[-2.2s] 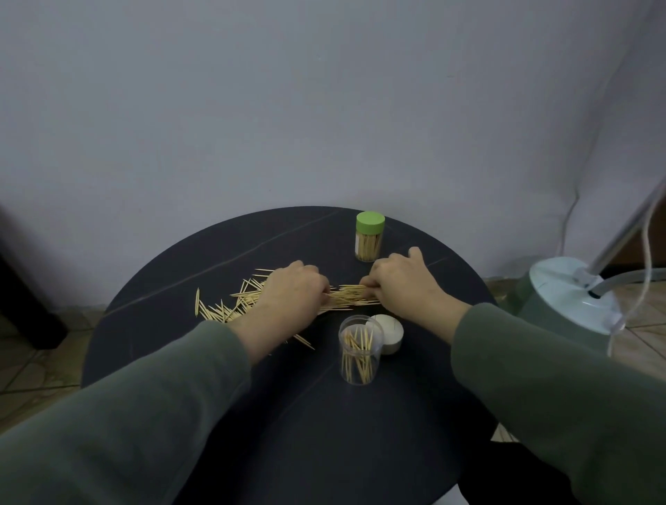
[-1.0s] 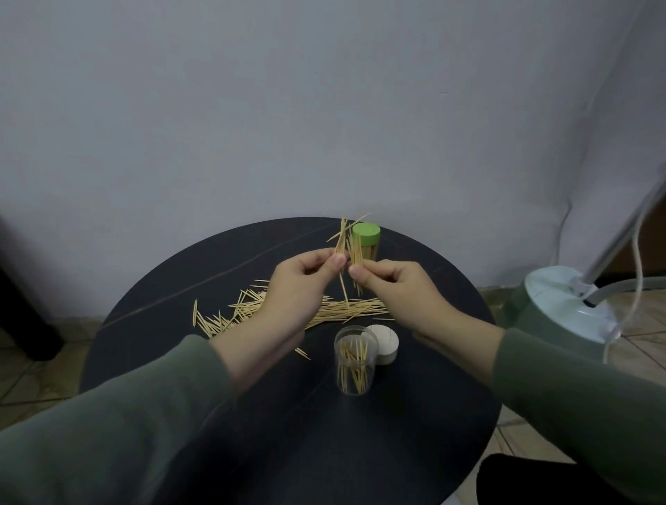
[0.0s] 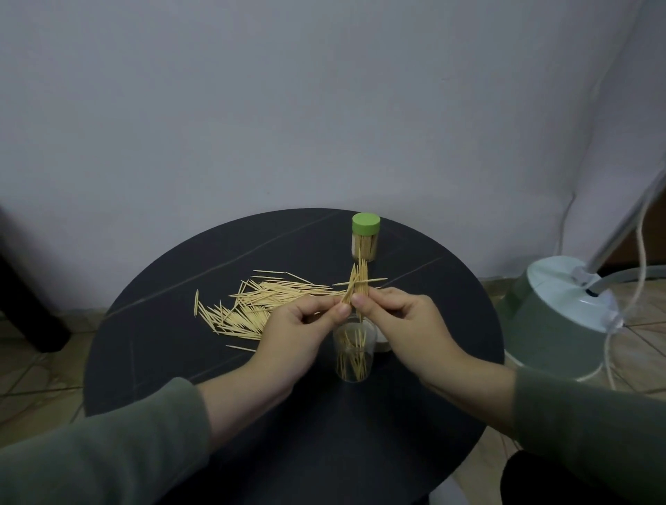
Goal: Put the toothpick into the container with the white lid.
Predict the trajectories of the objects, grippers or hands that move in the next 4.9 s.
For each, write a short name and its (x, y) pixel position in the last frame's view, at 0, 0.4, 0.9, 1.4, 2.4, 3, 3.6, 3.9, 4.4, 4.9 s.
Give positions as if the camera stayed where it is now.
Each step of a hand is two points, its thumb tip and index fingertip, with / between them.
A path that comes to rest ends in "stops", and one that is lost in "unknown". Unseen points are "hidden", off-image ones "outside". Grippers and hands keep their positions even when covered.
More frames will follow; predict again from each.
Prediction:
bunch of toothpicks: (350, 292) (347, 295) (343, 294) (343, 341) hidden hidden hidden hidden hidden hidden
bunch of toothpicks: (361, 285) (355, 290) (353, 292) (351, 346) hidden hidden hidden hidden hidden hidden
bunch of toothpicks: hidden hidden hidden hidden hidden hidden (335, 298) (336, 298) (334, 294) (333, 264)
bunch of toothpicks: hidden hidden hidden hidden hidden (368, 295) (358, 296) (361, 296) (366, 291) (366, 264)
left hand: (346, 307)/(354, 296) (346, 315)/(354, 307) (346, 311)/(354, 303) (342, 321)/(348, 307) (336, 339)/(348, 322) (345, 311)/(338, 279) (339, 292)/(340, 285) (341, 290)/(342, 288) (338, 287)/(341, 281) (330, 266)/(334, 261)
right hand: (355, 299)/(344, 291) (351, 306)/(340, 297) (349, 302)/(340, 293) (346, 318)/(338, 299) (335, 351)/(333, 304) (378, 301)/(371, 269) (361, 289)/(353, 283) (364, 288)/(358, 284) (368, 286)/(364, 282) (367, 271)/(364, 271)

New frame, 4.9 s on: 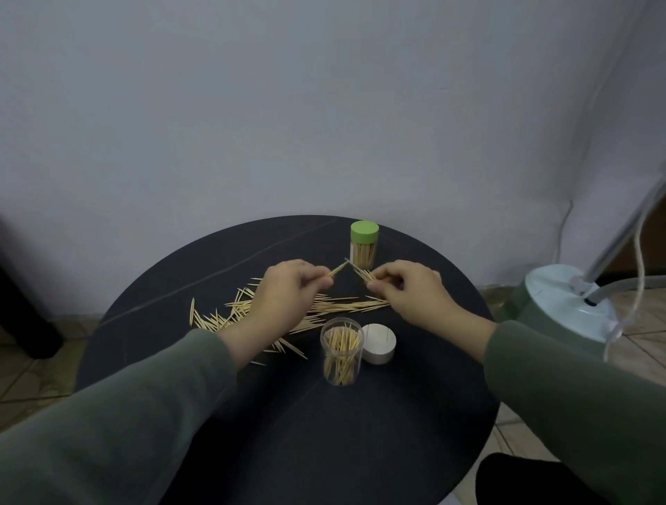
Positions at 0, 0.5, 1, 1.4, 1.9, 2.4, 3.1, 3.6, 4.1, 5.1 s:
bunch of toothpicks: (331, 273) (323, 258) (326, 307) (333, 334) hidden hidden hidden hidden hidden hidden
bunch of toothpicks: (364, 274) (351, 286) (341, 328) hidden hidden hidden hidden hidden hidden hidden
bunch of toothpicks: hidden hidden hidden hidden hidden hidden (299, 316) (307, 313) (312, 312) (326, 285)
bunch of toothpicks: hidden hidden hidden hidden hidden (366, 304) (348, 303) (349, 301) (353, 301) (345, 291)
left hand: (329, 276)/(332, 270) (323, 256)/(330, 250) (328, 308)/(339, 302) (338, 318)/(342, 302) (332, 347)/(346, 330) (286, 354)/(302, 332) (302, 322)/(302, 305) (313, 311)/(307, 311) (316, 304)/(316, 297) (332, 295)/(340, 290)
right hand: (366, 281)/(362, 281) (345, 292)/(339, 283) (333, 331)/(329, 319) (332, 353)/(323, 303) (333, 363)/(323, 323) (371, 315)/(363, 281) (348, 299)/(343, 293) (351, 300)/(345, 296) (355, 298)/(346, 292) (340, 299)/(333, 291)

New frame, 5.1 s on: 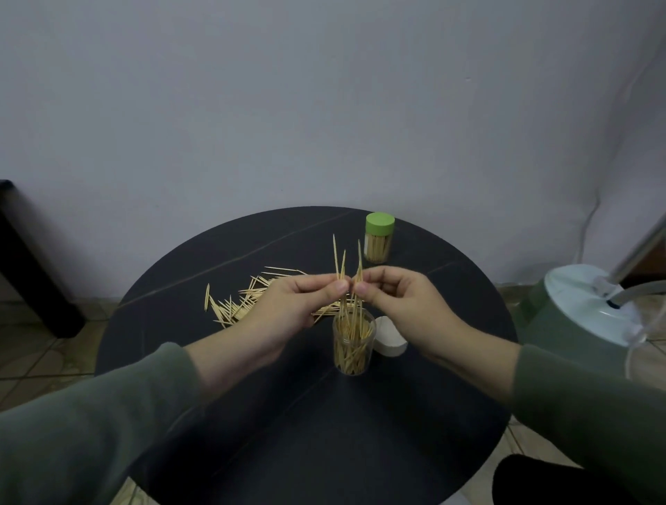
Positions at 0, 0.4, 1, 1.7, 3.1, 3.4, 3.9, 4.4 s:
bunch of toothpicks: (340, 275) (340, 304) hidden hidden hidden hidden hidden hidden
bunch of toothpicks: (359, 281) (356, 330) hidden hidden hidden hidden hidden hidden
bunch of toothpicks: hidden hidden hidden hidden (339, 294) (340, 294) (355, 293) (362, 292)
left hand: (346, 285)/(355, 280) (343, 315)/(349, 302) (344, 338)/(356, 315) (326, 298)/(324, 281) (309, 296)/(302, 292) (305, 295)/(300, 292) (305, 289)/(304, 289) (313, 286)/(309, 286)
right hand: (354, 289)/(348, 281) (355, 319)/(352, 306) (354, 358)/(344, 314) (364, 304)/(342, 289) (338, 294)/(343, 297) (344, 296)/(344, 296) (354, 290)/(349, 282) (358, 291)/(356, 279)

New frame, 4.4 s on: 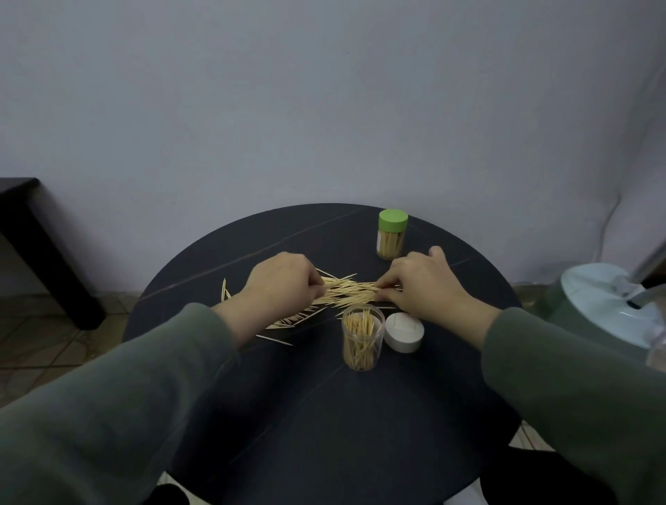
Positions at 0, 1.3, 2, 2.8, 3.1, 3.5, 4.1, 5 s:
bunch of toothpicks: (324, 285) (360, 285) hidden hidden hidden hidden hidden hidden
left hand: (326, 281)/(323, 282) (363, 298)/(366, 291) (373, 314)/(381, 268) (345, 278)/(353, 276) (358, 315)/(359, 301) (360, 308)/(355, 301) (346, 295)/(344, 289) (336, 285)/(332, 283)
right hand: (371, 287)/(369, 275) (367, 309)/(362, 302) (367, 344)/(362, 307) (388, 323)/(363, 301) (389, 297)/(384, 289) (371, 293)/(360, 268) (371, 285)/(363, 280) (376, 283)/(368, 277)

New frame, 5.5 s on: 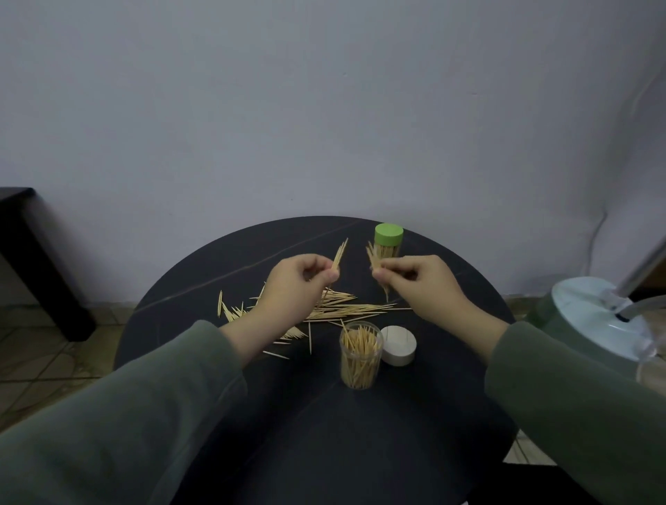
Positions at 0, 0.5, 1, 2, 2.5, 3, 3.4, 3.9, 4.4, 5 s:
bunch of toothpicks: (336, 264) (354, 276) (351, 319) hidden hidden hidden hidden hidden hidden hidden
bunch of toothpicks: (378, 269) (370, 292) (362, 335) hidden hidden hidden hidden hidden hidden hidden
bunch of toothpicks: hidden hidden hidden hidden hidden hidden (321, 313) (330, 310) (327, 309) (331, 303)
bunch of toothpicks: hidden hidden hidden hidden (370, 309) (363, 310) (361, 310) (354, 309) (361, 308) (368, 307)
left hand: (335, 269)/(339, 269) (357, 284)/(363, 283) (359, 327)/(356, 321) (362, 347)/(375, 323) (326, 327)/(313, 321) (315, 329)/(316, 329) (320, 312)/(323, 299) (328, 307)/(330, 301) (327, 307)/(324, 302) (331, 298)/(330, 292)
right hand: (374, 270)/(370, 258) (364, 297)/(356, 289) (356, 336)/(353, 324) (362, 376)/(353, 332) (400, 307)/(387, 283) (383, 304)/(378, 302) (350, 319)/(360, 288) (354, 306)/(354, 295) (363, 302)/(356, 296) (373, 301)/(361, 296)

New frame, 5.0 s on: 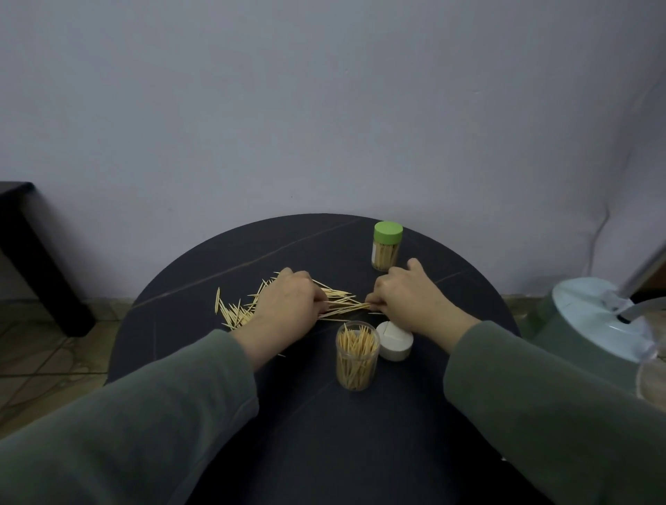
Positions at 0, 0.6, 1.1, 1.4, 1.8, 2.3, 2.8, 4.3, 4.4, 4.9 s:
bunch of toothpicks: (329, 301) (332, 276) (336, 268) (339, 267) (346, 284) (342, 307) (350, 339) hidden hidden hidden
bunch of toothpicks: (366, 305) (372, 289) (371, 267) (377, 270) (360, 302) (357, 319) (360, 343) hidden hidden hidden
left hand: (329, 296)/(328, 290) (330, 278)/(329, 274) (335, 270)/(340, 266) (340, 275)/(349, 273) (347, 294)/(359, 294) (349, 322)/(357, 310) (353, 313)/(353, 283) (313, 324)/(316, 314) (301, 341)/(305, 328) (332, 327)/(329, 323)
right hand: (371, 300)/(359, 295) (374, 286)/(370, 283) (369, 270)/(361, 263) (374, 276)/(367, 269) (358, 311)/(347, 293) (360, 330)/(350, 324) (364, 363)/(349, 309) (388, 300)/(371, 290) (386, 305)/(380, 295) (374, 302)/(370, 295)

